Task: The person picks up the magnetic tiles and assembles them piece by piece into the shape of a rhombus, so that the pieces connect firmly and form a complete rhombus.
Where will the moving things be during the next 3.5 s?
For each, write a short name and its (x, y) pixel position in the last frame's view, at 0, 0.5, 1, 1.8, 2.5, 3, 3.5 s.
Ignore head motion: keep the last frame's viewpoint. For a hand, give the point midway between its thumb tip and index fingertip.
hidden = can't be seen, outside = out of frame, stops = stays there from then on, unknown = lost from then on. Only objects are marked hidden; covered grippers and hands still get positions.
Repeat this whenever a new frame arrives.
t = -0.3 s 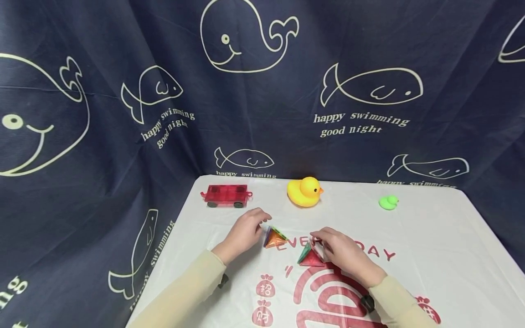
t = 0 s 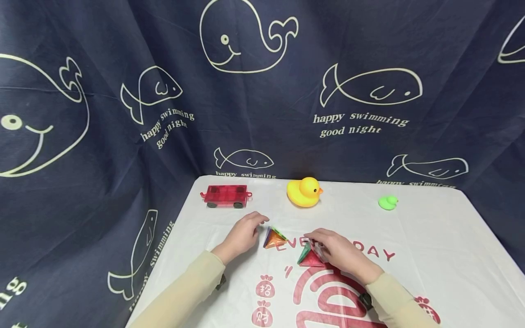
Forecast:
purple, orange and green magnetic tile pyramid: (274, 238) (275, 238) (274, 238) (273, 242) (284, 245) (288, 245) (289, 245)
red and green magnetic tile pyramid: (310, 255) (310, 256) (312, 253) (314, 251) (306, 247) stops
left hand: (267, 226) (277, 230) (275, 233) (277, 241) (289, 244) stops
right hand: (317, 244) (314, 248) (326, 252) (321, 251) (313, 248) (310, 247) (308, 245)

